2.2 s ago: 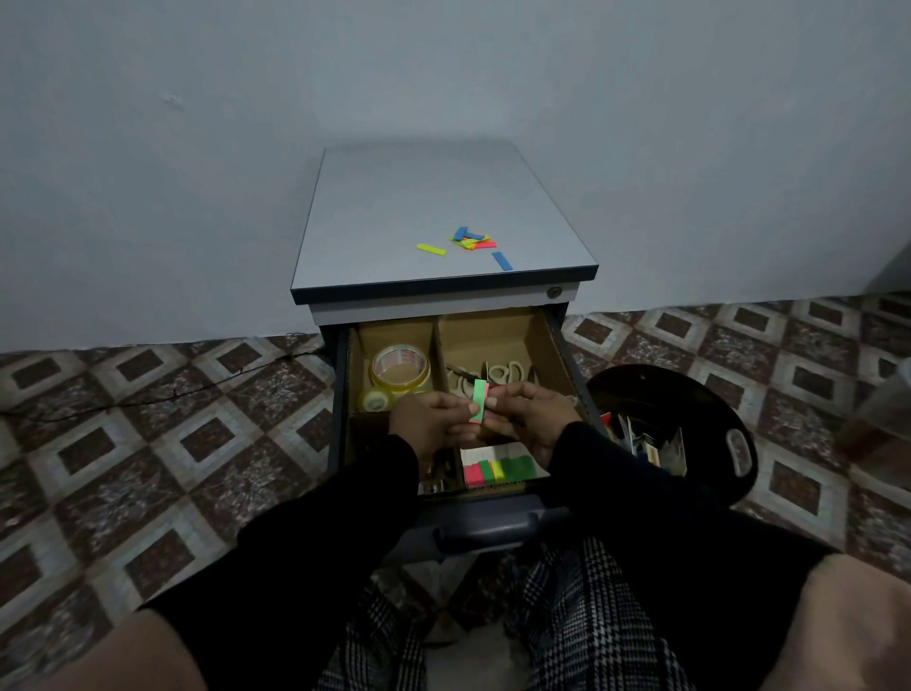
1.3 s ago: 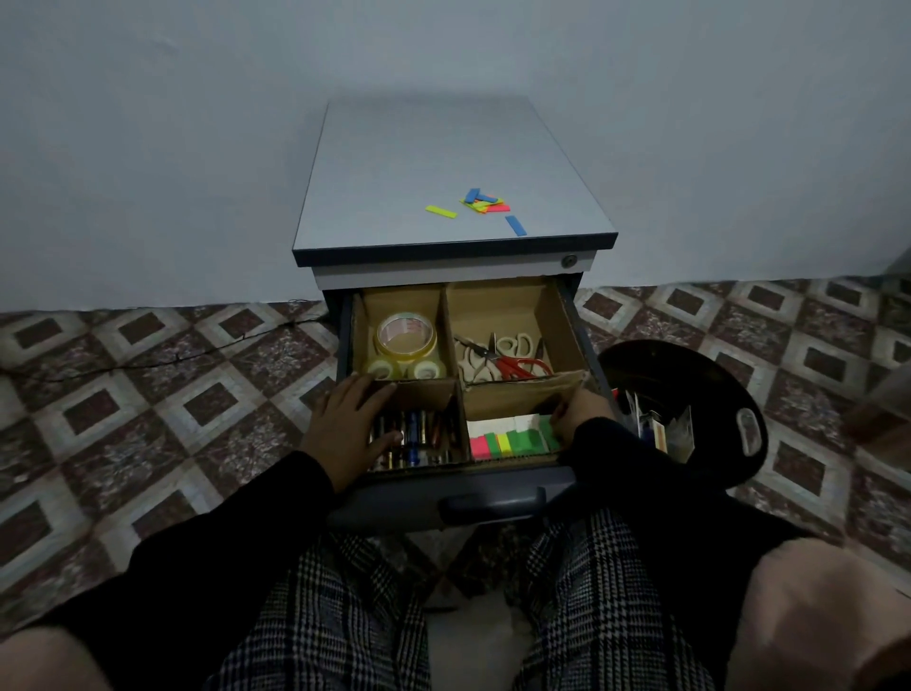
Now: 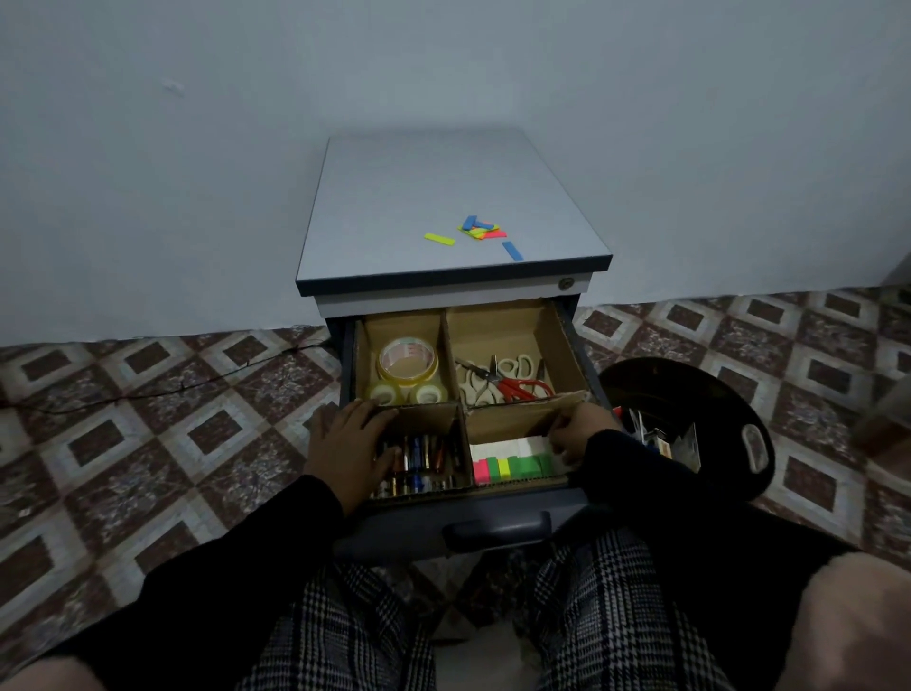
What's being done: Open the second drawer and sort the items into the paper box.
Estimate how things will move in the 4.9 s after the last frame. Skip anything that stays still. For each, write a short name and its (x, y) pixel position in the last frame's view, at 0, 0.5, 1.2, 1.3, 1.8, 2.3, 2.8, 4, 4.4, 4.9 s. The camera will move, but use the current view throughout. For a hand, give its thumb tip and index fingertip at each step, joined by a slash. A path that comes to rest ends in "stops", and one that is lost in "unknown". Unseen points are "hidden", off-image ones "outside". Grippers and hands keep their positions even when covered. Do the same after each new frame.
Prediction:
yellow sticky note strip: (440, 238) (440, 238) (441, 247) (442, 250) (422, 240) (446, 243) (447, 255) (434, 246) (438, 253) (445, 313)
blue sticky note strip: (483, 225) (483, 225) (484, 224) (484, 226) (467, 234) (489, 213) (505, 246) (497, 241) (504, 242) (527, 315)
blue sticky note strip: (512, 251) (512, 251) (512, 251) (512, 251) (512, 251) (512, 251) (512, 251) (501, 240) (510, 243) (531, 318)
left hand: (398, 440)/(392, 403) (440, 299)/(437, 295) (430, 237)/(439, 224) (429, 237)/(436, 232) (413, 250)/(411, 245) (434, 242)/(439, 235) (435, 251)/(436, 245) (416, 233)/(424, 235) (419, 243)/(426, 249) (429, 304)/(429, 307)
right hand: (556, 429)/(557, 442) (533, 286)/(534, 289) (492, 224)/(497, 216) (487, 228)/(494, 215) (484, 234)/(480, 228) (508, 202)/(503, 207) (518, 243)/(517, 242) (510, 232)/(509, 231) (514, 237)/(513, 233) (542, 312)/(541, 308)

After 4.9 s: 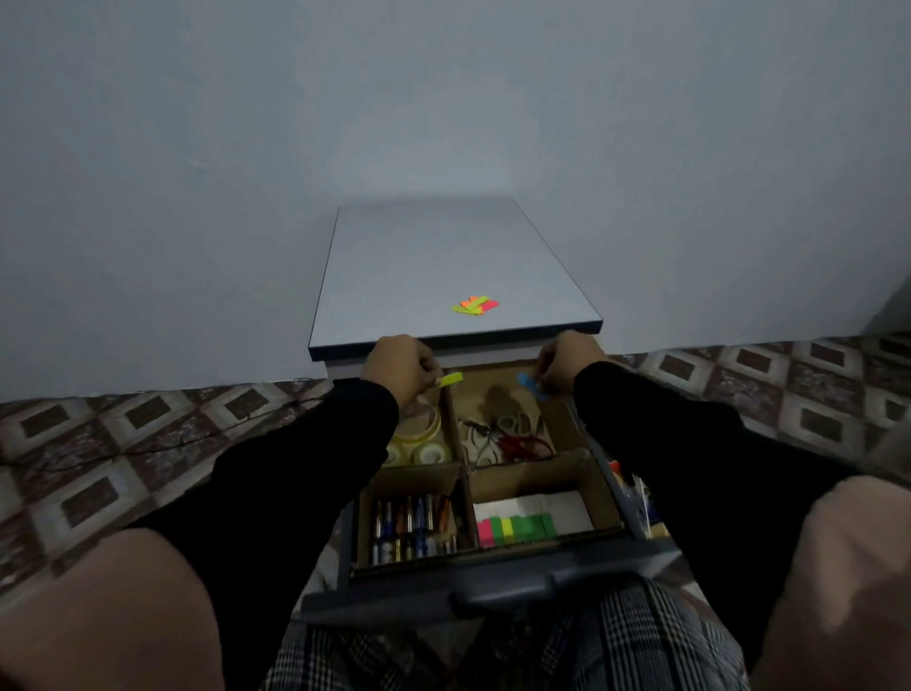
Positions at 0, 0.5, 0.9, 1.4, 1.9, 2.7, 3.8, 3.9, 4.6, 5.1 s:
yellow sticky note strip: (450, 379) (440, 474) (437, 487) (459, 495) (479, 466) (571, 496) (563, 519) stops
blue sticky note strip: (527, 380) (560, 512) (557, 520) stops
blue sticky note strip: (531, 383) (563, 514) (559, 521) stops
left hand: (435, 371)/(435, 373) (429, 473)/(426, 476) (425, 489)/(427, 490) (446, 499)/(450, 497) (475, 471)/(475, 469) (397, 511)/(380, 467) (399, 516)/(376, 462) (397, 516)/(378, 460) (419, 386)/(406, 360) (452, 306)/(455, 299)
right hand: (541, 377)/(540, 372) (572, 488)/(577, 477) (570, 494)/(576, 495) (573, 498)/(576, 496) (496, 470)/(501, 467) (585, 481)/(584, 477) (577, 495)/(577, 489) (574, 494)/(574, 489) (524, 347)/(525, 344) (497, 295)/(490, 296)

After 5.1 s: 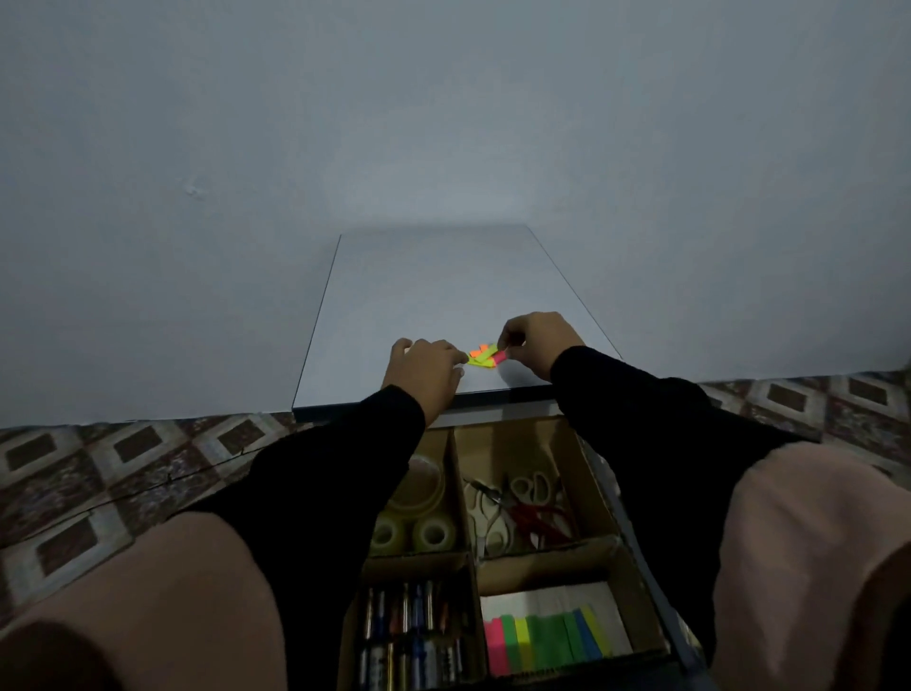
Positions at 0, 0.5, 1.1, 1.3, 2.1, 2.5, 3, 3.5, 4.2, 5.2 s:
yellow sticky note strip: (478, 363) (460, 369) (451, 369) (442, 360) (416, 382) (440, 371) (445, 371) (403, 356) stops
yellow and pink sticky note strips: (492, 355) (473, 357) (472, 353) (474, 344) (471, 363) (471, 361) (470, 359) (469, 357) (453, 361) (487, 332)
left hand: (460, 359)/(462, 349) (443, 356)/(446, 357) (438, 377)/(439, 363) (431, 367)/(426, 362) (402, 378)/(406, 374) (430, 363)/(442, 345) (431, 369)/(428, 363) (392, 369)/(395, 359) stops
right hand: (511, 346)/(503, 346) (486, 355)/(481, 343) (488, 349)/(484, 346) (495, 336)/(484, 337) (482, 359)/(439, 350) (463, 372)/(479, 369) (465, 371)/(470, 356) (487, 356)/(455, 343) (465, 347)/(454, 349) (506, 328)/(498, 328)

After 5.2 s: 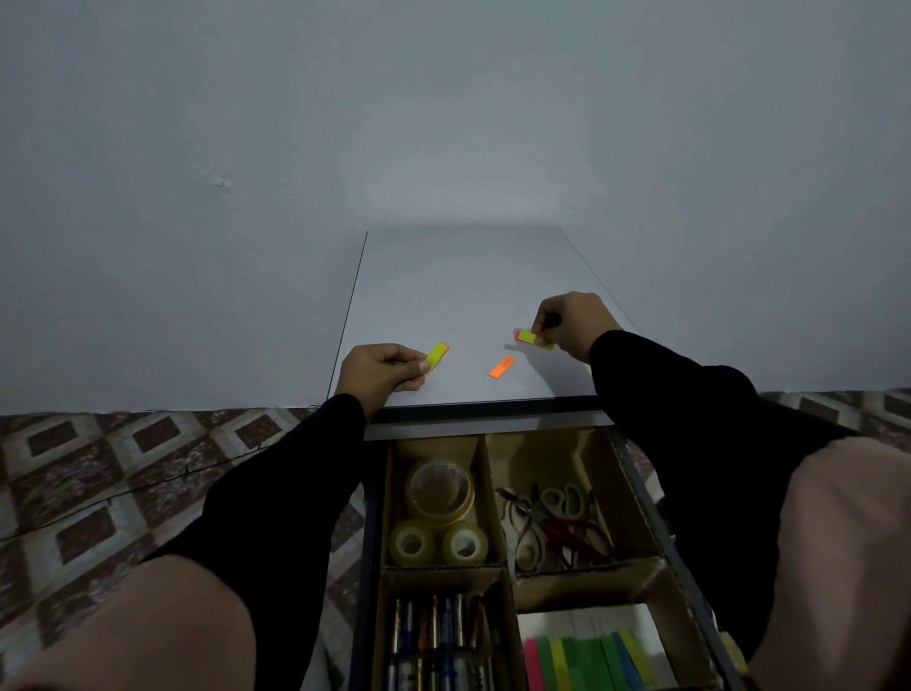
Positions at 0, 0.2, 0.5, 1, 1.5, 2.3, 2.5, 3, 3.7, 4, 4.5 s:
yellow sticky note strip: (436, 355) (437, 356) (447, 380) (496, 506) (517, 566) (528, 580) (524, 581) (544, 599) (599, 604) (607, 606) (637, 627)
yellow and pink sticky note strips: (528, 338) (545, 350) (572, 373) (634, 515) (640, 630) hidden hidden hidden (642, 654) stops
left hand: (424, 368)/(425, 359) (425, 369)/(427, 361) (436, 392)/(437, 384) (480, 515)/(487, 510) (501, 570)/(507, 566) (523, 590)/(523, 585) (519, 591)/(520, 590) (537, 608)/(537, 609) (598, 611)/(596, 616) (594, 593)/(590, 586) (622, 600)/(624, 608)
right hand: (547, 335)/(538, 333) (563, 351)/(555, 351) (592, 372)/(591, 375) (650, 519)/(642, 503) (664, 620)/(662, 597) (648, 609)/(646, 604) (636, 607)/(640, 601) (646, 609)/(645, 595) (604, 593)/(614, 589) (615, 601)/(624, 594) (640, 603)/(648, 592)

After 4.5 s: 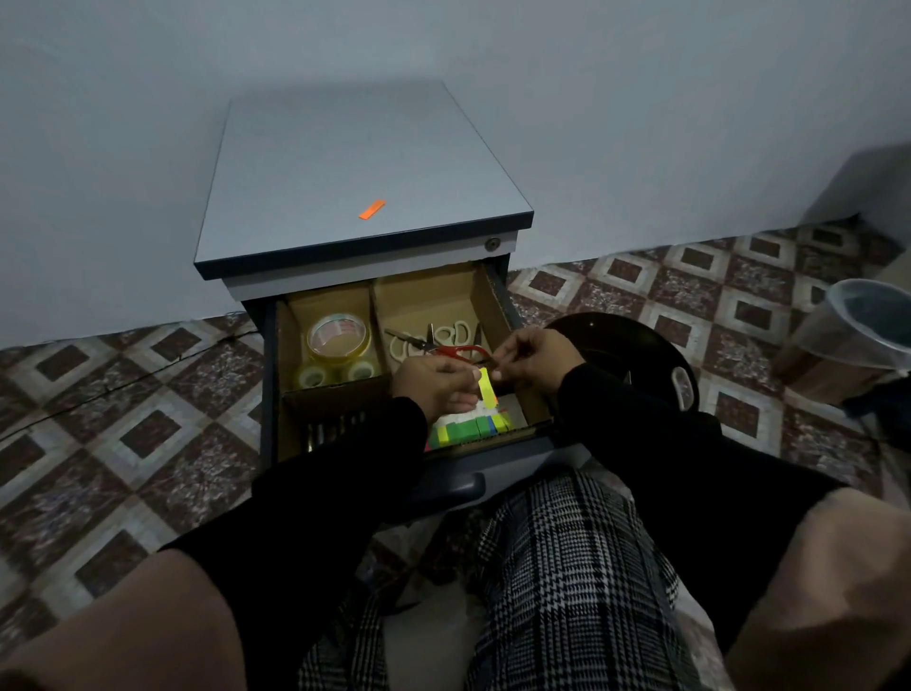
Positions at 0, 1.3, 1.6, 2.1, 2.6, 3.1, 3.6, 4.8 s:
yellow sticky note strip: (487, 389) (507, 417) stops
orange sticky note strip: (372, 208) (372, 208) (372, 208) (372, 208) (372, 208) (373, 209) hidden (501, 378)
left hand: (478, 375)/(476, 377) (502, 417)/(496, 421) (500, 407)/(492, 415) (496, 384)/(487, 400) (399, 303)/(390, 323) (278, 228)/(287, 242) (273, 240)/(286, 247) (419, 345)/(415, 351)
right hand: (494, 378)/(497, 365) (520, 376)/(527, 345) (523, 371)/(528, 342) (522, 372)/(520, 344) (461, 290)/(469, 281) (382, 237)/(372, 208) (390, 226)/(380, 216) (497, 354)/(491, 354)

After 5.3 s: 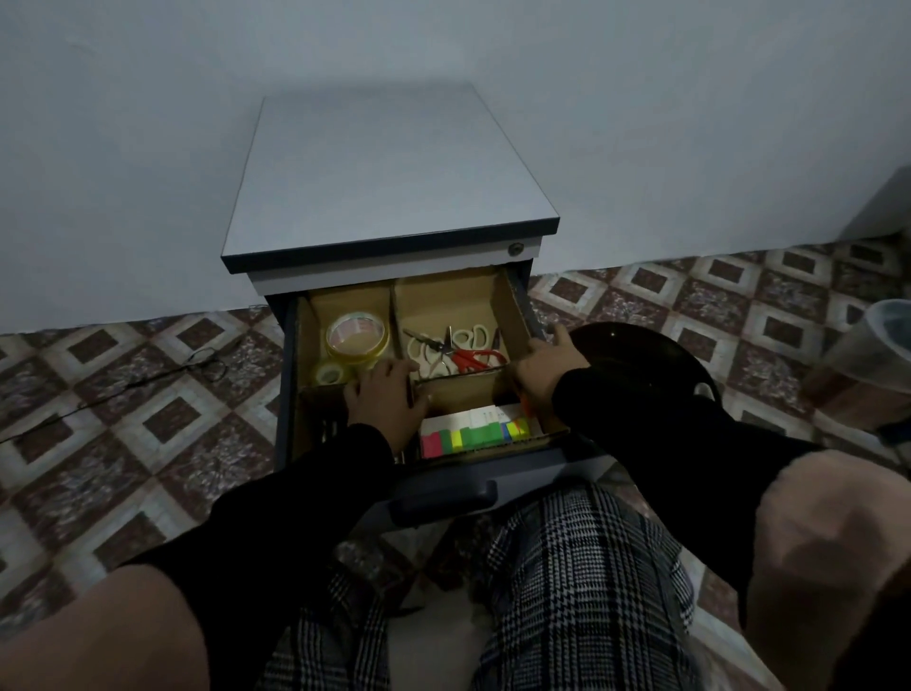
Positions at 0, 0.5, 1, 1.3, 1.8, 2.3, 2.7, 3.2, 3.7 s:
grey drawer with cardboard dividers: (426, 403) (426, 403) (426, 403) (426, 403) (426, 403) (426, 403) (412, 374) (413, 323) (413, 317)
orange sticky note strip: (527, 409) (534, 426) (532, 427) hidden hidden hidden hidden hidden hidden
left hand: (425, 389)/(413, 359) (418, 391)/(412, 362) (420, 392)/(411, 360) (417, 396)/(398, 353) (389, 517)/(369, 469) (358, 509)/(357, 457) (352, 439)/(341, 408) (318, 345)/(190, 333) (326, 304)/(284, 299)
right hand: (526, 381)/(520, 376) (520, 390)/(517, 390) (521, 396)/(522, 393) (517, 396)/(509, 390) (518, 500)/(507, 442) (521, 478)/(510, 436) (503, 419)/(500, 384) (501, 314)/(588, 295) (493, 291)/(518, 279)

